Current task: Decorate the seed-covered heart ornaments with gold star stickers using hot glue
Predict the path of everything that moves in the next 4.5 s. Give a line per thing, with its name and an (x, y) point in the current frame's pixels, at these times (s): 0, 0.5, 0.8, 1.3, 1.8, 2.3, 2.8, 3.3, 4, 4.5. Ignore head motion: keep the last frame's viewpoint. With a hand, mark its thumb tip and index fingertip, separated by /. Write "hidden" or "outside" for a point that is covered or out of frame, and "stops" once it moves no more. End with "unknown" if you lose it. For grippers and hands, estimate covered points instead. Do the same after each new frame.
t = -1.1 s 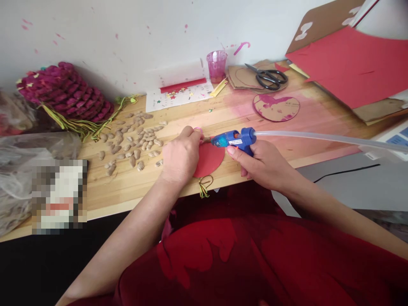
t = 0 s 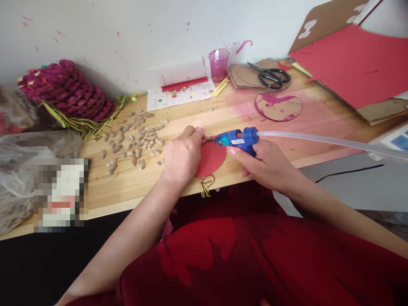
blue hot glue gun: (239, 139) (243, 135) (250, 130) (250, 119) (248, 115) (245, 115) (248, 113) (250, 112) (246, 114) (244, 115)
left hand: (201, 139)/(202, 139) (201, 139)/(202, 140) (204, 138)/(203, 141) (200, 146)/(203, 139) (201, 149)/(205, 139) (203, 149)/(206, 143) (191, 149)/(201, 132) (188, 179)/(196, 171) (151, 169)/(156, 160) (149, 154)/(152, 154)
right hand: (231, 149)/(245, 161) (233, 144)/(239, 160) (238, 132)/(241, 149) (243, 118)/(240, 136) (239, 115)/(235, 125) (236, 115)/(230, 126) (242, 111)/(238, 128) (244, 112)/(236, 124) (243, 112)/(235, 124) (239, 115)/(231, 127)

